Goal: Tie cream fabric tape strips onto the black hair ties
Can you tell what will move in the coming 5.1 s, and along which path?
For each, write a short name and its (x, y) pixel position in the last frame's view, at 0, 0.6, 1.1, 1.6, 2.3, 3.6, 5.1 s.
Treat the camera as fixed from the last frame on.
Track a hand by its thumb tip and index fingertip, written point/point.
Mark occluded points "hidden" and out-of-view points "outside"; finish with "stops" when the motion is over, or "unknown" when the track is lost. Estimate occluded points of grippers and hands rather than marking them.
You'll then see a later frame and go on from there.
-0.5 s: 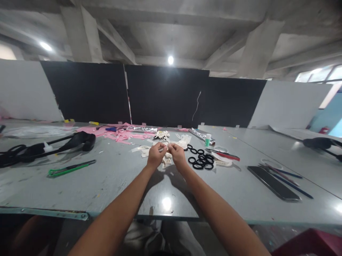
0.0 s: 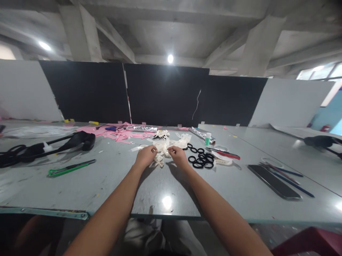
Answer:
bunch of cream fabric strips: (161, 152) (163, 149) (163, 147) (165, 144) stops
left hand: (155, 152)/(155, 150) (157, 152)/(158, 150) (155, 145)/(157, 144) (163, 147)/(161, 149) (164, 147)/(159, 148) (166, 149)/(166, 150) (164, 147)/(165, 148)
right hand: (170, 151)/(167, 150) (161, 154)/(167, 144) (167, 150)/(170, 140) (175, 143)/(173, 141) (169, 148)/(171, 145) (168, 150)/(169, 149) (167, 149)/(165, 153)

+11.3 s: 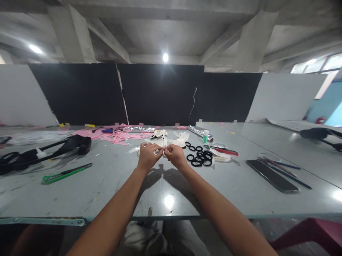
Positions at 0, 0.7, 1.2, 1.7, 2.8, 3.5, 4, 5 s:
cream fabric tape strip: (163, 150) (163, 150) (163, 150) (163, 150) (161, 146) (161, 147) (161, 147) (169, 156)
left hand: (162, 149)/(163, 151) (163, 149)/(163, 151) (162, 149)/(162, 151) (163, 150)/(163, 151) (158, 143)/(157, 142) (162, 145)/(161, 144) (162, 146)/(160, 145) (163, 166)/(165, 162)
right hand: (165, 150)/(165, 152) (165, 150)/(165, 152) (165, 150)/(165, 152) (165, 150)/(165, 152) (164, 146)/(165, 149) (164, 146)/(164, 150) (164, 147)/(165, 151) (172, 167)/(170, 168)

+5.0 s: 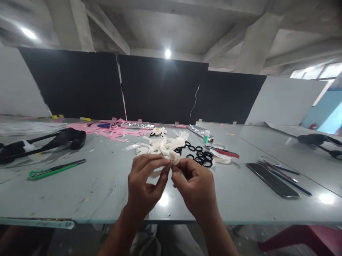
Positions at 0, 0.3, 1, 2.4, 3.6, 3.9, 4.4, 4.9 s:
cream fabric tape strip: (172, 159) (169, 168) (170, 174) (171, 178) (169, 178) (170, 182) (172, 181) (175, 182)
left hand: (165, 169)/(168, 164) (161, 180)/(166, 176) (161, 182)/(164, 180) (164, 191)/(168, 186) (165, 186)/(168, 185) (165, 185)/(166, 189) (166, 185)/(166, 192) (167, 191)/(171, 192)
right hand: (175, 170)/(173, 172) (171, 180)/(168, 183) (169, 182)/(167, 188) (174, 190)/(170, 192) (174, 187)/(169, 188) (173, 186)/(171, 192) (174, 187)/(169, 190) (171, 186)/(170, 185)

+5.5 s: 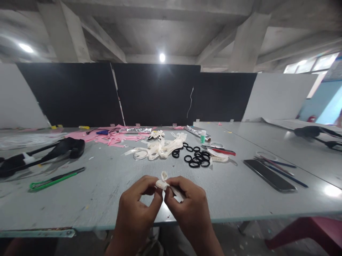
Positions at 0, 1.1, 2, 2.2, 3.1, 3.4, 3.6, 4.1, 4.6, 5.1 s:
cream fabric tape strip: (163, 183) (167, 181) (178, 179) (188, 175) (170, 147) (158, 154) (157, 156) stops
left hand: (162, 187)/(165, 185) (166, 183)/(167, 184) (169, 178)/(170, 186) (175, 194)/(174, 204) (155, 143)/(157, 144) (157, 152)/(156, 155) (158, 154)/(157, 159) stops
right hand: (169, 189)/(164, 186) (167, 185)/(166, 184) (182, 180)/(180, 182) (193, 177)/(191, 180) (171, 147)/(171, 150) (158, 154)/(160, 155) stops

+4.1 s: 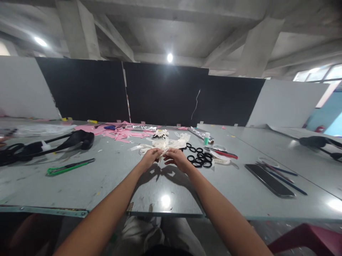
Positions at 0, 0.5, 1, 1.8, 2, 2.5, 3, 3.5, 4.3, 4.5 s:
black hair tie: hidden hidden hidden hidden hidden hidden (190, 159) (164, 158) (169, 172) (169, 172)
left hand: (164, 151)/(162, 156) (165, 153)/(165, 157) (164, 153)/(163, 155) (165, 151)/(165, 154) (163, 150)/(165, 154) (162, 149)/(163, 152) (162, 152)/(163, 153) (161, 150)/(162, 152) (167, 157)/(167, 157) (164, 153)/(167, 151)
right hand: (166, 154)/(166, 155) (165, 153)/(166, 154) (164, 152)/(165, 153) (166, 150)/(166, 151) (167, 149)/(167, 150) (170, 150)/(167, 147) (191, 157)/(193, 155) (166, 155)/(170, 158) (168, 153)/(171, 157) (169, 150)/(172, 154)

